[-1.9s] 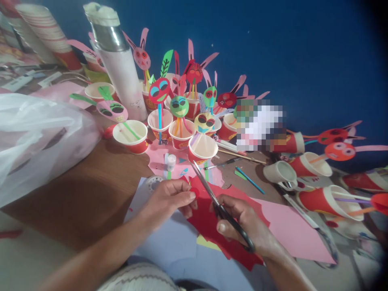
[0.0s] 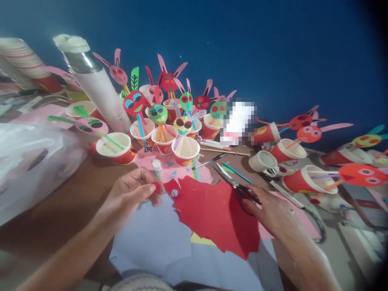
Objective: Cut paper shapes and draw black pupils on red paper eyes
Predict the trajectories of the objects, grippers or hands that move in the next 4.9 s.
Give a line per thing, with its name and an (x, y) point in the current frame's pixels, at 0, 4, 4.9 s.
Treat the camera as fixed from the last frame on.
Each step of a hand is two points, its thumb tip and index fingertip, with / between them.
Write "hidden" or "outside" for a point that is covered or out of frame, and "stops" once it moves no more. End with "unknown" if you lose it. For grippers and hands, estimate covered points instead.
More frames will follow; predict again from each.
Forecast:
small red paper piece: (157, 188) (184, 198) (193, 190)
right hand: (247, 198)/(245, 189) (194, 210)/(190, 216) (214, 188)/(206, 189)

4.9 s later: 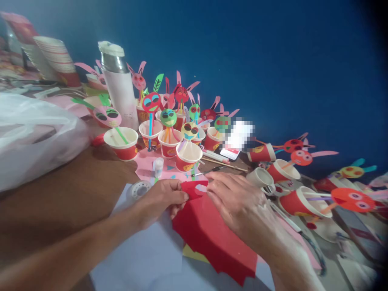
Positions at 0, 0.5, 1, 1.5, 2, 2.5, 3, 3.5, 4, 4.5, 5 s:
black-handled scissors: (233, 201) (233, 201) (233, 201) (233, 201) (233, 201) (233, 201) (233, 203) (237, 203) (216, 211) (181, 224) (177, 227)
small red paper piece: (194, 190) (188, 181) (189, 180) (186, 178) (188, 182) (164, 197) (177, 204) (170, 204) (162, 200) (161, 200) (160, 203)
left hand: (191, 197)/(183, 200) (189, 187)/(182, 189) (189, 188)/(183, 191) (190, 183)/(188, 183) (189, 183)/(188, 186) (171, 205)/(171, 209) (178, 209)/(176, 218) (174, 211)/(173, 215) (167, 205)/(166, 209) (165, 205)/(165, 209) (166, 209)/(164, 214)

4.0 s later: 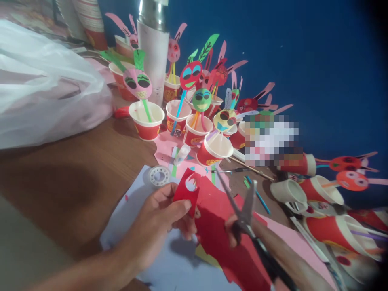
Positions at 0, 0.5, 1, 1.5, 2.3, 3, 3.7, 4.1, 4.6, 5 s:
black-handled scissors: (239, 216) (203, 225) (199, 228) (200, 228) (202, 233) stops
small red paper piece: (187, 193) (184, 193) (183, 195) (183, 197) stops
left hand: (194, 201)/(190, 204) (189, 200)/(188, 204) (189, 204)/(186, 210) (189, 204)/(186, 208) (190, 204)/(186, 208) (190, 204)/(189, 205) (190, 204)/(188, 210) (189, 206)/(187, 212) (189, 204)/(186, 212) (189, 206)/(183, 214)

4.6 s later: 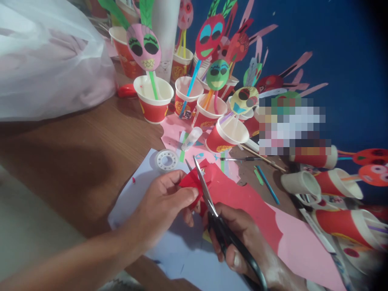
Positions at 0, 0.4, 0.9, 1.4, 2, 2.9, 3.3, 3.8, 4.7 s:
left hand: (201, 189)/(197, 197) (201, 191)/(194, 198) (201, 191)/(193, 198) (201, 193)/(190, 196) (195, 198)/(190, 196) (199, 192)/(189, 199) (197, 195)/(188, 201) (197, 194)/(191, 201) (197, 197)/(191, 205)

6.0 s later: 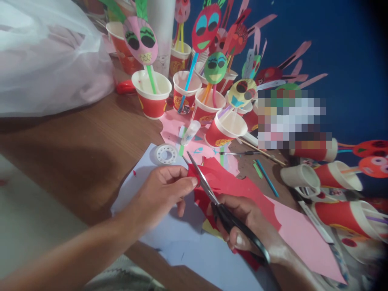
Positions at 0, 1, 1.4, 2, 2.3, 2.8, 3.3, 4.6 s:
left hand: (196, 180)/(186, 193) (197, 186)/(185, 196) (201, 188)/(184, 196) (199, 178)/(185, 194) (191, 181)/(184, 192) (194, 184)/(186, 192) (193, 184)/(186, 193) (199, 179)/(186, 193)
right hand: (226, 241)/(211, 221) (229, 242)/(210, 224) (234, 247)/(218, 227) (228, 235)/(211, 219) (226, 237)/(204, 220) (225, 243)/(207, 223) (223, 243)/(208, 224) (226, 238)/(205, 217)

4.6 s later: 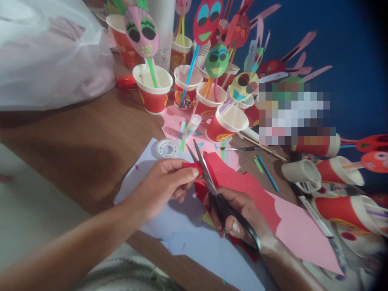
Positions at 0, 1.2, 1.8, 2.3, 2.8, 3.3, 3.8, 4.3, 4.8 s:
left hand: (200, 172)/(187, 185) (192, 175)/(185, 186) (194, 171)/(188, 184) (193, 176)/(189, 187) (194, 178)/(187, 188) (199, 171)/(187, 186) (194, 173)/(186, 185) (194, 176)/(184, 188) (199, 169)/(189, 184)
right hand: (226, 226)/(206, 209) (226, 232)/(209, 217) (222, 228)/(205, 213) (223, 232)/(204, 215) (224, 234)/(207, 217) (223, 228)/(208, 210) (222, 229)/(205, 214) (224, 234)/(207, 217) (228, 225)/(209, 211)

